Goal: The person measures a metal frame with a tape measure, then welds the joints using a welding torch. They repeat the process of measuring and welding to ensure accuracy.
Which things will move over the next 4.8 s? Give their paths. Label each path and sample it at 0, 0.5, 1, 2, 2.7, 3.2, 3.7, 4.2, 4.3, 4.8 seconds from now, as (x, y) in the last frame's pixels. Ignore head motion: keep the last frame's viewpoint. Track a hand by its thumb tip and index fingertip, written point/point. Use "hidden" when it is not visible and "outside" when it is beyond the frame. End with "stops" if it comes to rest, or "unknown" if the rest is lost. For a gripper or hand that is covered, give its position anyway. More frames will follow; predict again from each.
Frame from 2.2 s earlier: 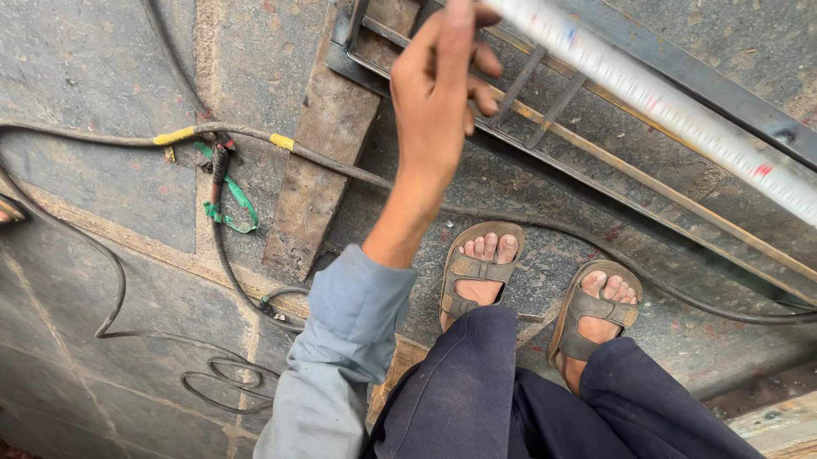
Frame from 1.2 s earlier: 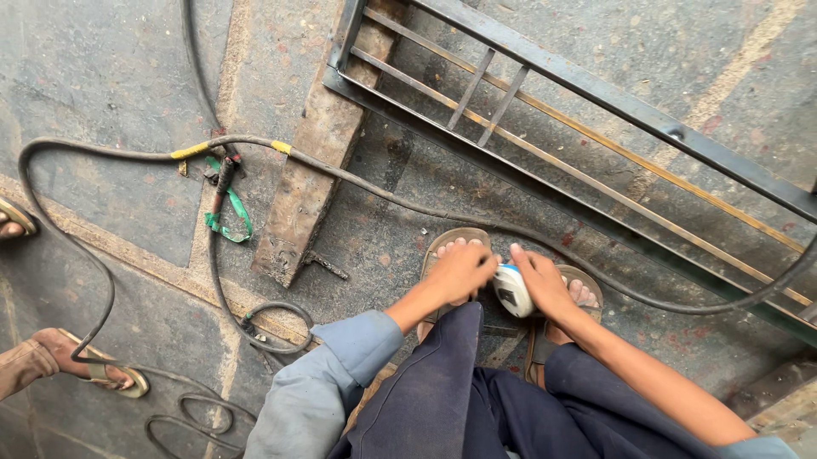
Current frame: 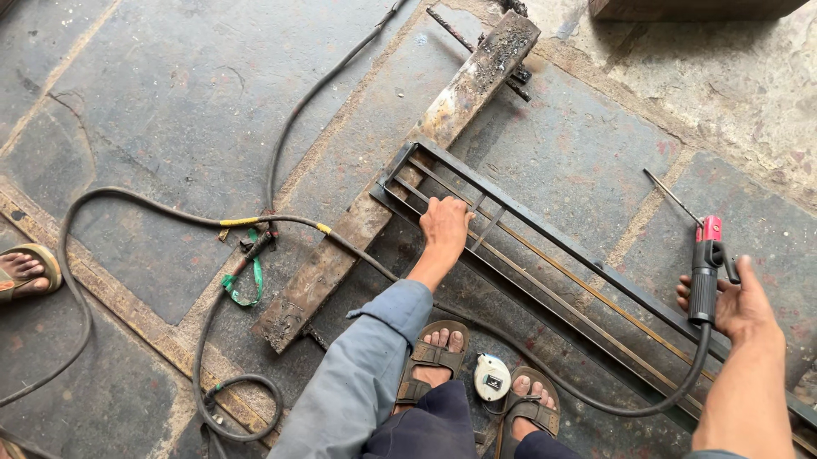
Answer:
red and black welding electrode holder: (706, 265) (683, 285) (540, 293) (541, 276) (546, 273) (547, 264) (564, 261) (544, 276) stops
left hand: (473, 216)/(462, 214) (475, 214)/(460, 212) (478, 211)/(466, 204) (482, 208)/(469, 204) (486, 204)/(473, 200) (482, 200)/(471, 200) (480, 201)/(474, 200) (485, 203)/(476, 201) stops
right hand: (743, 254)/(700, 274) (634, 319)/(694, 282) (536, 324)/(562, 277) (537, 311)/(561, 262) (541, 309)/(566, 260) (542, 308)/(571, 257) (543, 305)/(578, 253) (546, 310)/(563, 263) stops

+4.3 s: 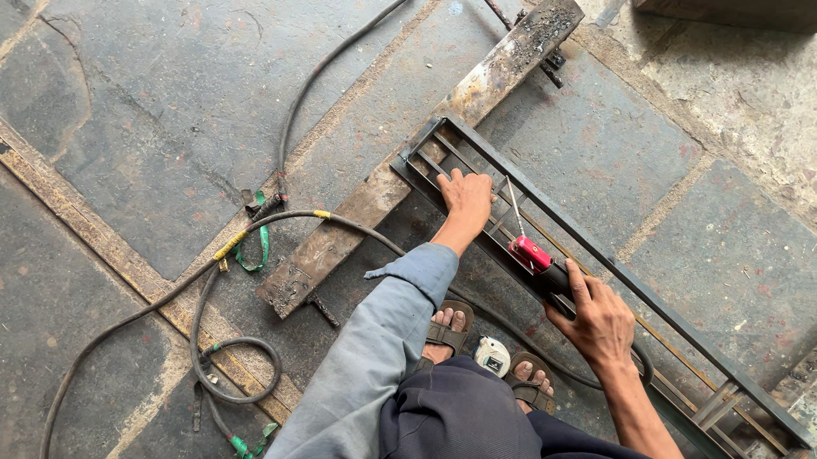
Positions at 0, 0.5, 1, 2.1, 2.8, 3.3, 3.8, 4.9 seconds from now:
red and black welding electrode holder: (549, 272) (550, 270) (567, 267) (550, 269) (561, 266) (558, 271) (552, 274) (551, 277)

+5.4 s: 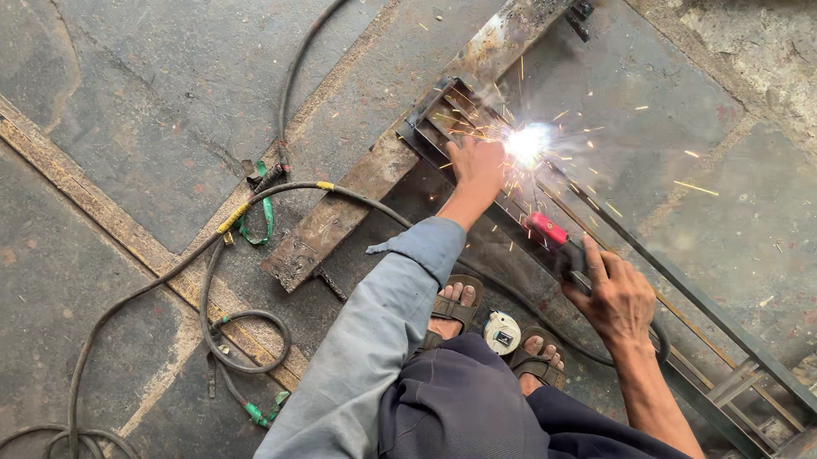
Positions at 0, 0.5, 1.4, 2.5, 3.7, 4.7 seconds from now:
red and black welding electrode holder: (563, 247) (649, 256) (620, 275) (618, 271) (609, 274) (612, 276)
left hand: (493, 170)/(494, 161) (510, 167)/(495, 159) (516, 164)/(506, 142) (517, 186)/(497, 163) stops
right hand: (567, 280)/(588, 238) (600, 289)/(672, 257) (609, 315)/(633, 272) (608, 317)/(626, 268) (596, 316)/(615, 269) (596, 320)/(625, 267)

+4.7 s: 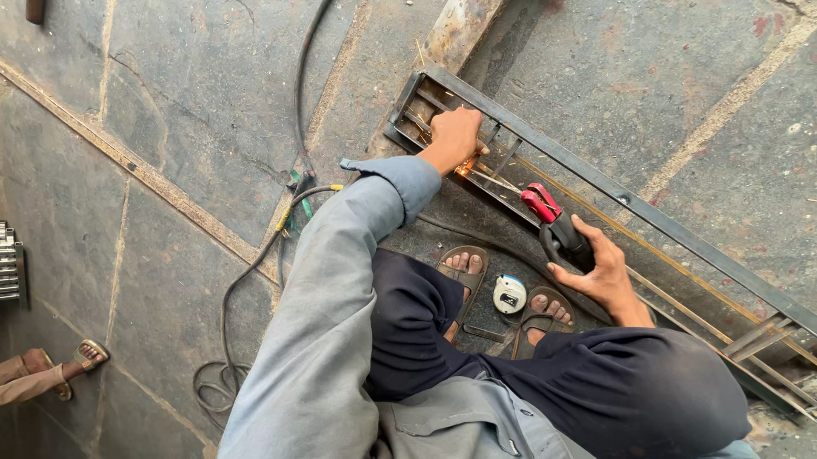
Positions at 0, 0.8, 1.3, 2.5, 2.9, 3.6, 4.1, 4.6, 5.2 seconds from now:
red and black welding electrode holder: (557, 227) (555, 226) (555, 224) (636, 220) (797, 174) (791, 179) stops
left hand: (485, 153)/(468, 132) (485, 152)/(469, 130) (481, 148)/(470, 130) (485, 144)/(474, 119) (484, 137)/(469, 113) (516, 105)/(511, 131) (548, 178)/(641, 210) (599, 230)/(648, 218) (568, 250)/(612, 223)
right hand: (551, 267)/(574, 216) (549, 266)/(570, 214) (549, 264)/(571, 214) (630, 251)/(652, 213) (816, 175)/(804, 169) (743, 217)/(748, 204) (506, 282)/(526, 236) (619, 194)/(630, 157) (588, 241)/(620, 197)

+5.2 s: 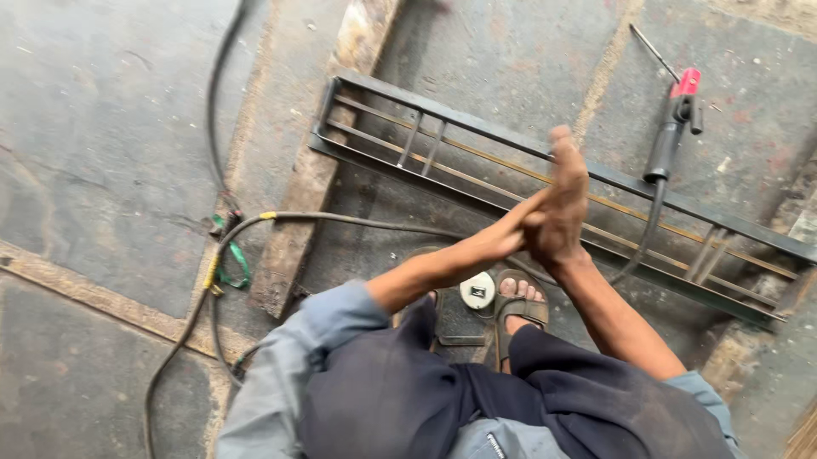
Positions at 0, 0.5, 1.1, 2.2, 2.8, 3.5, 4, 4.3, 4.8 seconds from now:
white and blue tape measure: (476, 289) (476, 295) (485, 215) (556, 174) (541, 167) (554, 181) hidden hidden hidden
left hand: (513, 230)/(543, 196) (455, 191)/(451, 191) (491, 239)/(495, 209) (441, 133)/(424, 130) (449, 134)/(431, 144) (447, 126)/(434, 134) stops
right hand: (528, 217)/(543, 171) (474, 319)/(471, 266) (506, 226)/(492, 186) (631, 212)/(649, 211) (622, 199)/(641, 203) (633, 216)/(642, 236) unknown

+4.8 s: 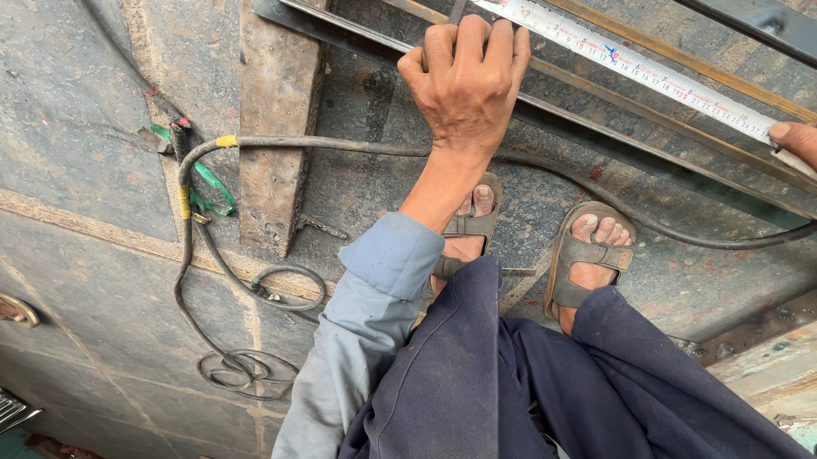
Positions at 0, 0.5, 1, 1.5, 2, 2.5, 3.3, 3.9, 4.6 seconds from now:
left hand: (523, 20)/(500, 44) (523, 21)/(499, 38) (521, 21)/(497, 44) (527, 14)/(498, 38) (529, 11)/(498, 33) (525, 13)/(499, 29) (525, 15)/(501, 21) (446, 24)/(428, 8) (309, 39)/(330, 36)

